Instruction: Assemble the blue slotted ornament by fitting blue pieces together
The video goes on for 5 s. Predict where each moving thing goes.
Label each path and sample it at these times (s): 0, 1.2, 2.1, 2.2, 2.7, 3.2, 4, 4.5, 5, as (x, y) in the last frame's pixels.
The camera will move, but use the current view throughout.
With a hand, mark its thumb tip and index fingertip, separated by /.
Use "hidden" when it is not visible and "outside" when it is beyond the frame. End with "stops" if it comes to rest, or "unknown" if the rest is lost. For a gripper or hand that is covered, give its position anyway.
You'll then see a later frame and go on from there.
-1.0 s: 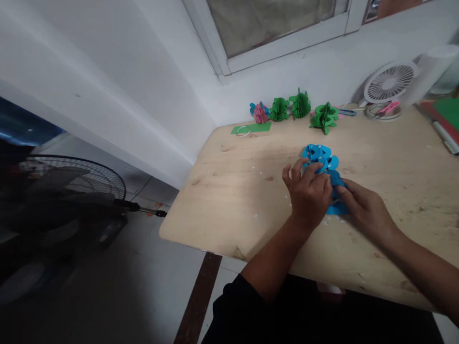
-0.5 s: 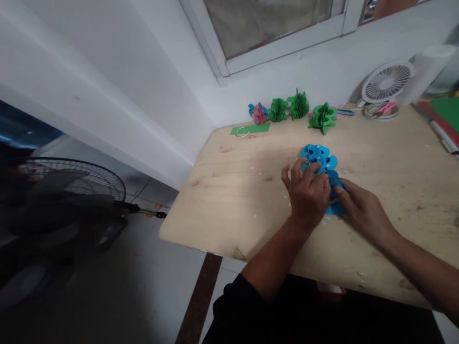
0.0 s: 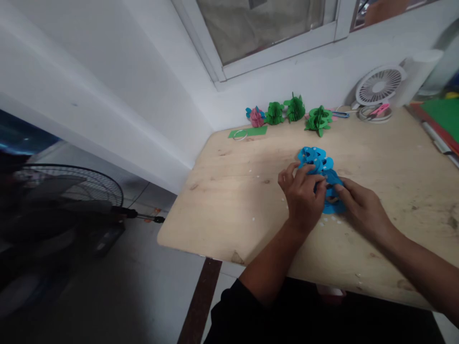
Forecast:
blue slotted paper ornament: (331, 191) (332, 192) (338, 182) stops
left hand: (323, 179)/(324, 181) (317, 183)/(320, 184) (344, 193)/(344, 192) (344, 193)/(343, 191) (342, 190)/(340, 194) (345, 192)/(339, 193) stops
right hand: (332, 186)/(322, 185) (332, 183)/(326, 190) (340, 176)/(334, 178) (339, 177)/(332, 177) (339, 178)/(334, 174) (342, 177)/(339, 176) stops

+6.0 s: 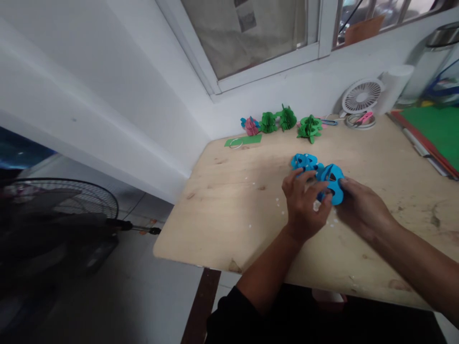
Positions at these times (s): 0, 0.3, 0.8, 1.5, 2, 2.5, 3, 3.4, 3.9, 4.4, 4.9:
blue slotted paper ornament: (330, 184) (324, 186) (323, 189) (325, 188) stops
left hand: (328, 193)/(326, 189) (335, 196)/(324, 187) (322, 191)/(319, 187) (321, 188)/(318, 185) (325, 190)/(321, 186) (329, 191)/(324, 189) (328, 190)/(327, 187) (326, 189)/(326, 186) (320, 187)/(324, 186) (312, 189)/(313, 191) (313, 190)/(323, 190)
right hand: (336, 178)/(333, 179) (327, 183)/(324, 179) (325, 184)/(322, 181) (331, 180)/(326, 180) (330, 181)/(325, 181) (327, 182)/(321, 184) (327, 181)/(324, 182) (329, 182)/(326, 185) (328, 182)/(325, 187) (329, 180)/(326, 183) (327, 181)/(321, 178)

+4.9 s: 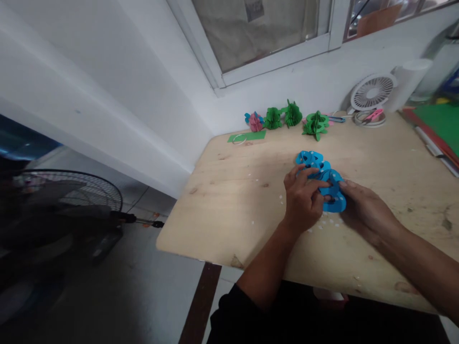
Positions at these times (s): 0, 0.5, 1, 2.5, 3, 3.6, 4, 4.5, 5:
blue slotted paper ornament: (331, 191) (328, 195) (326, 197) (325, 198) (336, 186) stops
left hand: (319, 189)/(329, 189) (322, 183)/(321, 183) (320, 183)/(320, 183) (311, 182)/(312, 185) (317, 187)/(320, 192) (347, 202)/(350, 199) (341, 195)/(339, 195) (339, 194)/(336, 199) (340, 194)/(334, 195)
right hand: (333, 180)/(327, 177) (329, 186)/(323, 188) (328, 186)/(321, 193) (324, 191)/(322, 194) (336, 181)/(335, 181) (338, 179)/(337, 176) (336, 179)/(334, 175) stops

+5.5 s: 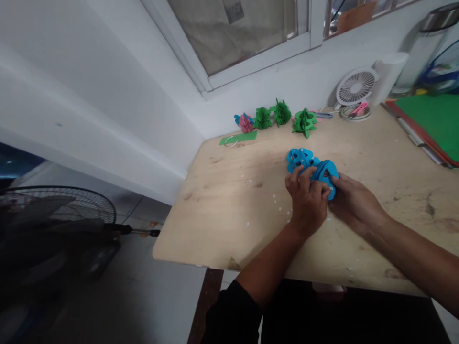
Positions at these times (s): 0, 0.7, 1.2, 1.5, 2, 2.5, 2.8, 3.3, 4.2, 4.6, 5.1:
left hand: (329, 190)/(326, 191) (330, 189)/(328, 192) (329, 188)/(327, 192) (329, 189)/(326, 191) (330, 188)/(327, 187) (329, 188)/(326, 190) (330, 188)/(327, 189) (330, 190)/(328, 192) (320, 196)/(327, 197) (323, 188)/(323, 182) (325, 186)/(317, 182)

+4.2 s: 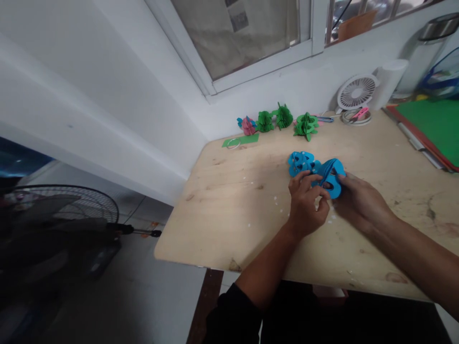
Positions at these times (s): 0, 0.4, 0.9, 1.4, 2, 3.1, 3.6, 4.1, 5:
blue slotted paper ornament: (329, 178) (323, 181) (320, 185) (319, 185) (318, 185) (317, 189) (319, 192) stops
left hand: (321, 199)/(328, 200) (323, 191)/(324, 185) (326, 189)/(318, 185) (315, 185)/(313, 182) (311, 184)/(312, 179) (320, 187)/(318, 182) (314, 182)/(315, 183) (313, 184)/(315, 186) (313, 184)/(315, 188)
right hand: (334, 174)/(332, 174) (324, 179)/(322, 175) (322, 180)/(319, 176) (324, 178)/(324, 179) (325, 176)/(323, 176) (320, 183)/(316, 180) (315, 188)/(311, 190) (314, 189)/(309, 192) (316, 189)/(311, 195)

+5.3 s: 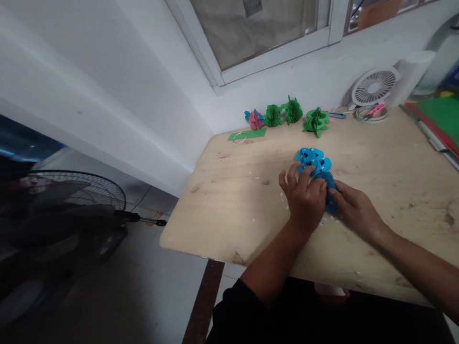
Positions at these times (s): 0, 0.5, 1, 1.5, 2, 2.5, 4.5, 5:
blue slotted paper ornament: (328, 191) (327, 194) (331, 189) (337, 179) (338, 177) (337, 178) (345, 173) hidden
left hand: (323, 182)/(325, 186) (320, 183)/(322, 187) (323, 192)/(329, 192) (338, 196)/(344, 193) (342, 192)/(339, 190) (340, 190)/(338, 193) (346, 210)/(348, 211) (350, 209)/(350, 213)
right hand: (324, 187)/(319, 194) (324, 188)/(319, 195) (331, 180)/(328, 180) (341, 173)/(339, 170) (342, 172)/(338, 168) (339, 175)/(335, 170) unknown

